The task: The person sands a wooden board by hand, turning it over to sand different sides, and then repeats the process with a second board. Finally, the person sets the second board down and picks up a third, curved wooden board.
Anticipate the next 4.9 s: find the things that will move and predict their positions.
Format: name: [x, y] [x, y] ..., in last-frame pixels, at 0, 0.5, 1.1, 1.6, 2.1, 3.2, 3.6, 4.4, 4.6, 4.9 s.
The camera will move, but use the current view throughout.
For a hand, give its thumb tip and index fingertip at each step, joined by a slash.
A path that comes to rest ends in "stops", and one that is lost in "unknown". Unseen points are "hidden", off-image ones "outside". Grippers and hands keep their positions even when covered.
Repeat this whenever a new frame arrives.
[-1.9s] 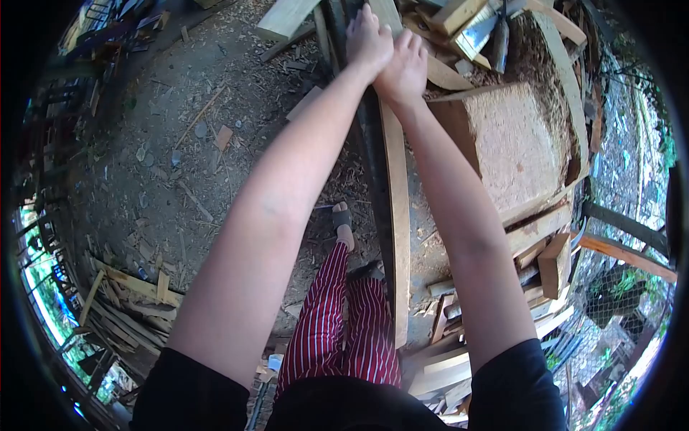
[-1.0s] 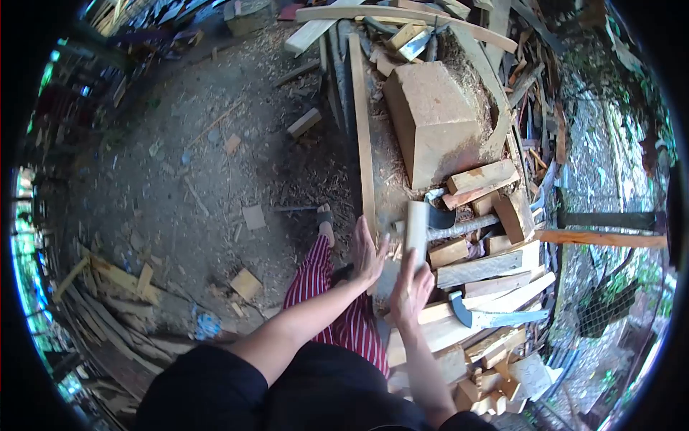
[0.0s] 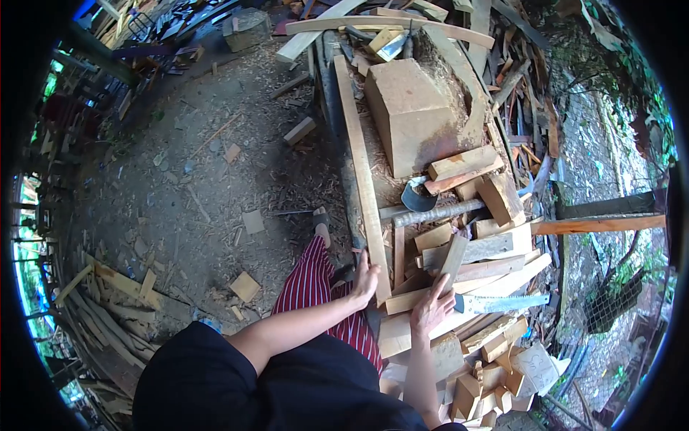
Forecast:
long straight wooden board: [363, 175] [356, 160] stops
wooden sanding block: [450, 267] [450, 267] [390, 223] [357, 178] [343, 79] [358, 214] [356, 183] [347, 59] [349, 83] [351, 131]
left hand: [377, 265]/[363, 248] [375, 228]/[350, 208] [349, 218]/[332, 208] [363, 188]/[342, 171] [348, 85]/[331, 77] [364, 226]/[344, 205] [359, 194]/[340, 172] [346, 53]/[338, 46] [343, 70]/[334, 65] [353, 140]/[339, 123]
right hand: [430, 294]/[448, 276] [430, 293]/[448, 275] [383, 261]/[394, 235] [352, 209]/[361, 186] [340, 99]/[347, 84] [353, 248]/[363, 227] [348, 215]/[358, 194] [336, 68]/[344, 58] [337, 82]/[345, 72] [345, 163]/[354, 142]

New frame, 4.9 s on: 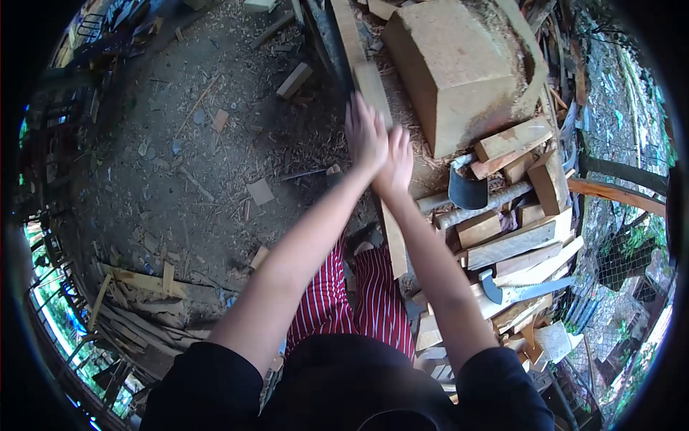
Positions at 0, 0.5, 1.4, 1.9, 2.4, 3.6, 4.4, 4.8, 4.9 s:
wooden sanding block: [376, 103] [390, 192] outside [355, 44] [392, 202] hidden [396, 226] [367, 92] [352, 41]
left hand: [381, 116]/[356, 93] [395, 206]/[370, 183] outside [362, 53]/[335, 39] [401, 218]/[374, 198] outside [401, 242]/[379, 218] [373, 103]/[346, 83] [358, 48]/[333, 34]
right hand: [371, 148]/[382, 119] [388, 230]/[397, 205] outside [353, 82]/[361, 57] [391, 238]/[400, 215] [334, 19]/[345, 1] [391, 261]/[400, 239] [367, 136]/[375, 108] [349, 77]/[357, 54]

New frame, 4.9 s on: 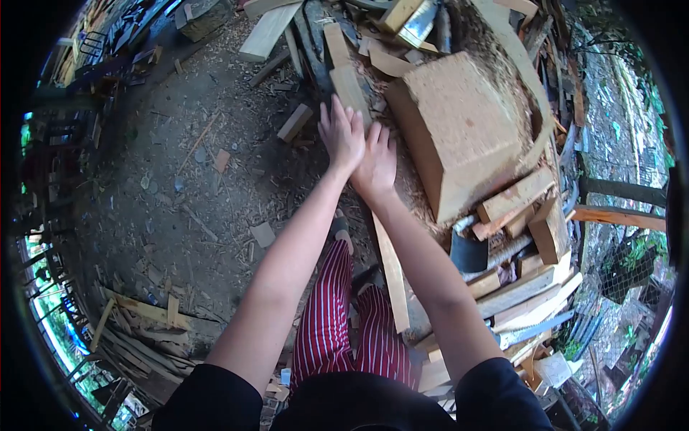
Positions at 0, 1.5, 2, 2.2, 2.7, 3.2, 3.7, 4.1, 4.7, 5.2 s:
wooden sanding block: [354, 106] [400, 286] [360, 137] [345, 72] [364, 146] [381, 223] [397, 271] [356, 116] [349, 37] [383, 197]
left hand: [361, 114]/[334, 95] [402, 302]/[386, 283] [362, 149]/[341, 125] [349, 81]/[327, 64] [336, 33]/[316, 23] [384, 240]/[363, 219] [398, 288]/[379, 269] [358, 129]/[335, 110] [338, 30]/[328, 21] [385, 216]/[366, 191]
right hand: [352, 148]/[360, 122] [394, 316]/[402, 296] [357, 182]/[364, 150] [341, 112]/[348, 87] [335, 58]/[341, 42] [381, 265]/[385, 240] [391, 304]/[398, 284] [356, 163]/[363, 139] [331, 59]/[342, 46] [381, 242]/[387, 218]

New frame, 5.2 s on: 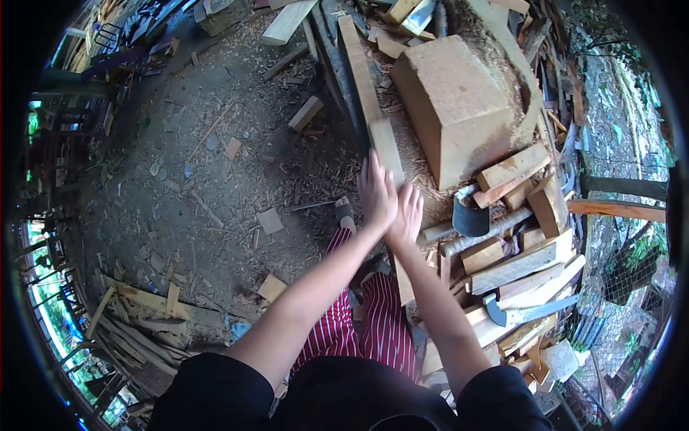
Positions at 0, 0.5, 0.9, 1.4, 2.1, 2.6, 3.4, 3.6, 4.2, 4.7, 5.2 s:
long straight wooden board: [388, 156] [388, 156] [388, 156] [388, 156] [388, 156] [388, 156] [388, 156] [388, 156] [388, 156] [388, 156] [393, 183]
wooden sanding block: [389, 158] [404, 245] [365, 90] [350, 13] [392, 170] [399, 230] [357, 25] [367, 56] [398, 190] [468, 292] [486, 300]
left hand: [390, 175]/[373, 152] [403, 262]/[386, 241] [368, 101]/[349, 86] [347, 13]/[332, 4] [391, 187]/[374, 164] [399, 249]/[382, 227] [353, 22]/[338, 12] [346, 14]/[335, 6] [397, 204]/[381, 181] [413, 265]/[389, 244] [419, 299]/[404, 275]
right hand: [386, 203]/[392, 179] [399, 281]/[405, 260] [365, 128]/[369, 102] [343, 31]/[350, 21] [387, 214]/[394, 187] [395, 269]/[399, 246] [349, 42]/[355, 33] [348, 32]/[355, 26] [395, 230]/[401, 203] [450, 322]/[477, 302] [463, 327]/[491, 311]

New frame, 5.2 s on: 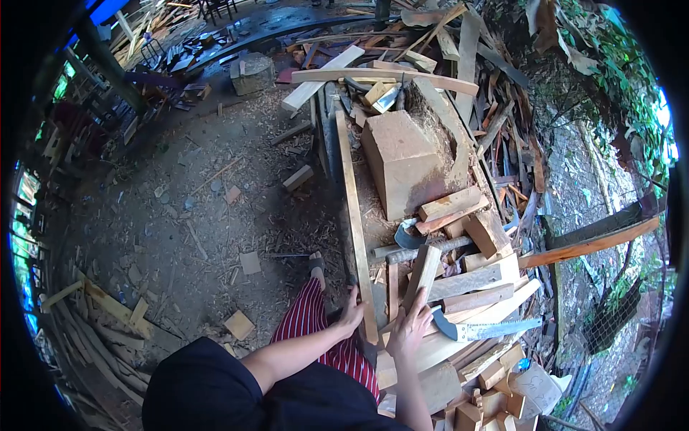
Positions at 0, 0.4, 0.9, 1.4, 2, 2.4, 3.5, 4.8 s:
long straight wooden board: [356, 224] [352, 198] [348, 203] stops
wooden sanding block: [421, 282] [414, 275] [360, 257] [350, 234] [338, 115] [340, 132] [345, 187] [342, 182]
left hand: [368, 302]/[356, 284] [357, 263]/[350, 249] [335, 257]/[334, 248] [353, 245]/[335, 231] [342, 122]/[333, 118] [346, 115]/[342, 116] [348, 198]/[333, 189] [345, 193]/[332, 182]
right hand: [405, 312]/[427, 290] [399, 307]/[419, 284] [354, 286]/[364, 262] [342, 261]/[347, 239] [332, 132]/[336, 114] [336, 119]/[340, 110] [341, 213]/[344, 192] [337, 209]/[344, 195]

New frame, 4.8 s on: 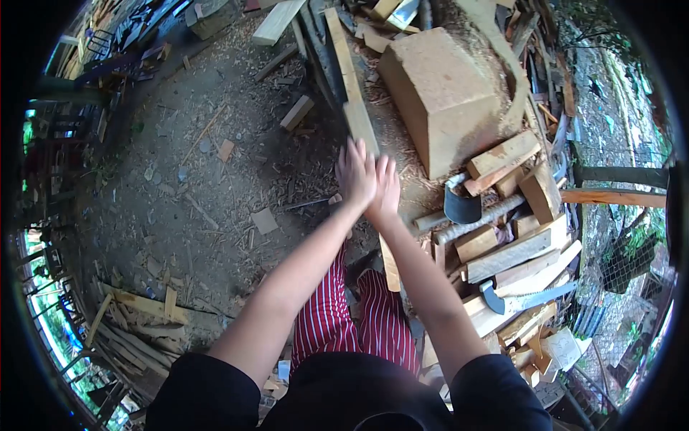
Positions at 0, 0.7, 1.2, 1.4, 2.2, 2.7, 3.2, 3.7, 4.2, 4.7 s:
wooden sanding block: [364, 138] [369, 145] [325, 19] [328, 13] [371, 152] [378, 198] [337, 39] [350, 79] [363, 127] [384, 216]
left hand: [372, 155]/[349, 138] [377, 162]/[354, 145] [332, 25]/[317, 22] [324, 8]/[316, 7] [377, 173]/[355, 153] [385, 218]/[361, 199] [344, 47]/[325, 41] [335, 10]/[327, 11] [370, 145]/[348, 125] [390, 236]/[367, 217]
right hand: [363, 179]/[370, 157] [369, 183]/[375, 160] [322, 42]/[323, 22] [316, 28]/[324, 14] [370, 193]/[377, 171] [378, 236]/[382, 214] [335, 64]/[332, 40] [331, 30]/[337, 15] [363, 170]/[368, 146] [382, 252]/[389, 233]

